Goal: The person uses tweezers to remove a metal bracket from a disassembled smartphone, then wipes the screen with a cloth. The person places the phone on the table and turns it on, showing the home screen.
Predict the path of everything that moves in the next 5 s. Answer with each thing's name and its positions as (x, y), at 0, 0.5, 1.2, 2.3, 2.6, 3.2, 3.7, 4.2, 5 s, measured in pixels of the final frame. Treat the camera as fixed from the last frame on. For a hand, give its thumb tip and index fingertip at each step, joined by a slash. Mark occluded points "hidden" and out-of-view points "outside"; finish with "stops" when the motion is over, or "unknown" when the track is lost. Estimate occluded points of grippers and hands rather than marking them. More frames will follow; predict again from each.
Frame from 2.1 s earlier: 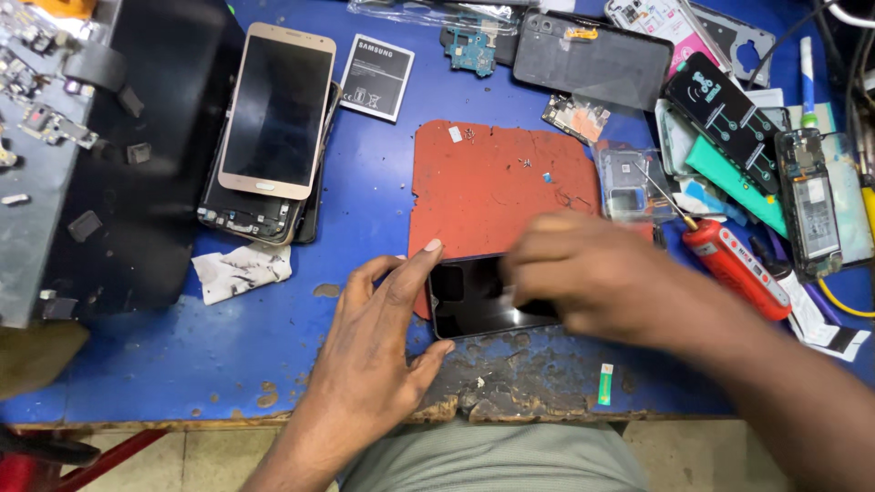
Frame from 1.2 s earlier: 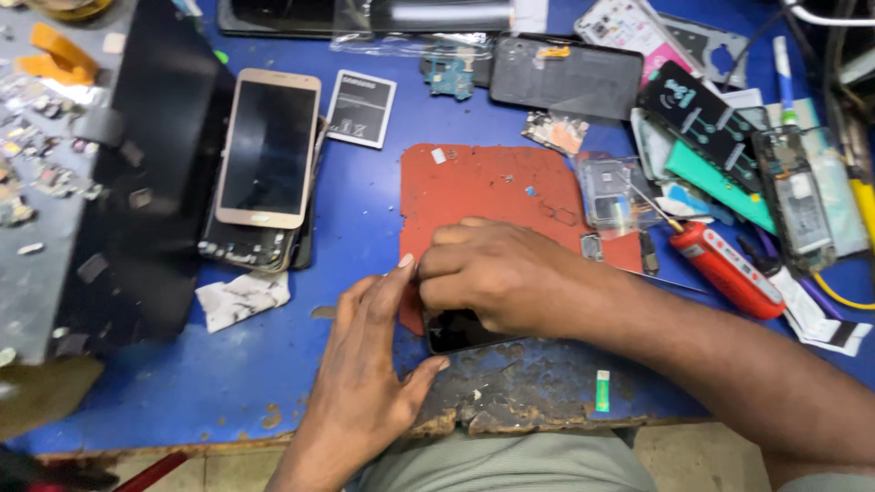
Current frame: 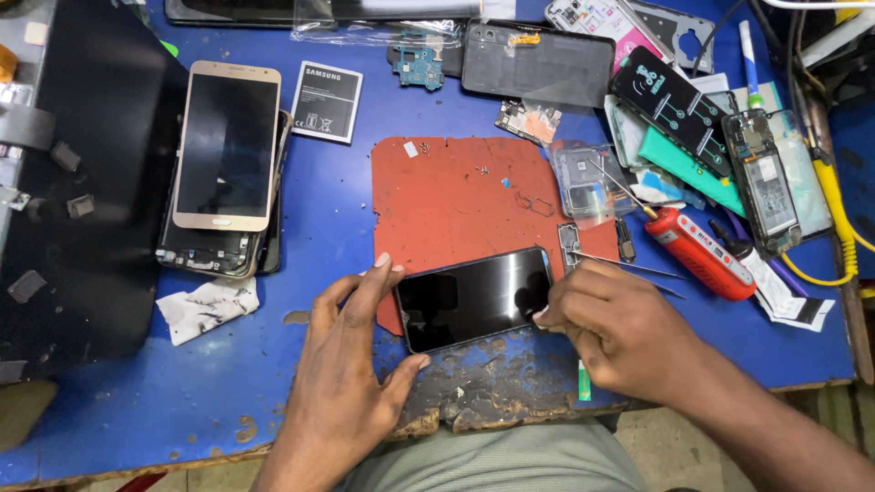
small white wiping cloth: (540, 317) (518, 316) (486, 313) (501, 284) (504, 277) (522, 269) (537, 263) (563, 337) (658, 312)
right hand: (569, 325)/(557, 325) (455, 352)/(430, 351) (535, 323)/(499, 322) (516, 318)/(484, 308) (545, 293)/(514, 285) (538, 279)/(513, 274) (569, 269)/(549, 267) (582, 336)/(569, 330) (605, 337)/(566, 324)

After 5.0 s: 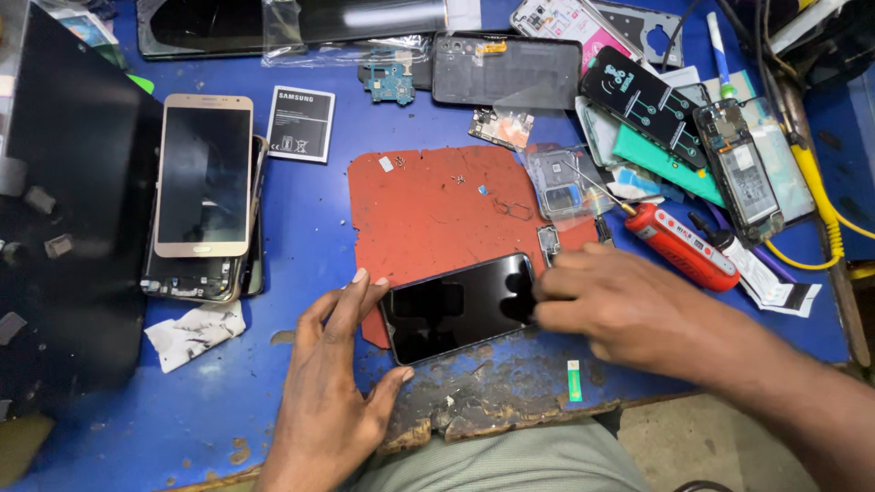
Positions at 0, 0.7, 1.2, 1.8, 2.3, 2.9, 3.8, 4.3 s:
black smartphone with notch screen: (461, 309) (460, 309) (459, 311) (462, 328) (474, 218) (491, 202) (477, 206) (452, 222)
small white wiping cloth: (643, 308) (725, 281) (688, 304) (686, 294) stops
left hand: (406, 376)/(357, 271) (408, 373)/(362, 276) (412, 372)/(372, 293) (423, 384)/(375, 359) (408, 301)/(324, 175) (392, 191)/(441, 186) (394, 176)/(435, 185) (362, 163)/(406, 165)
right hand: (591, 335)/(551, 325) (739, 284)/(736, 273) (726, 295)/(705, 277) (479, 344)/(455, 265) (485, 271)/(504, 157) (486, 258)/(525, 154) (470, 274)/(511, 158) (504, 284)/(467, 216)

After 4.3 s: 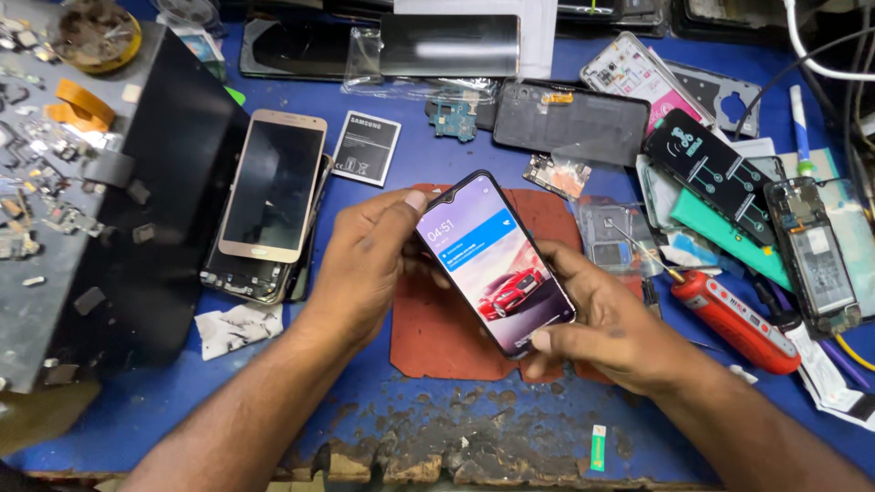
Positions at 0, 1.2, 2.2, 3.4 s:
black smartphone with notch screen: (495, 265) (526, 245) stops
left hand: (417, 197)/(459, 204) (462, 243)/(497, 209) stops
right hand: (539, 338)/(511, 260) (534, 317)/(517, 254) (565, 271)/(525, 251) (542, 276)/(516, 242)

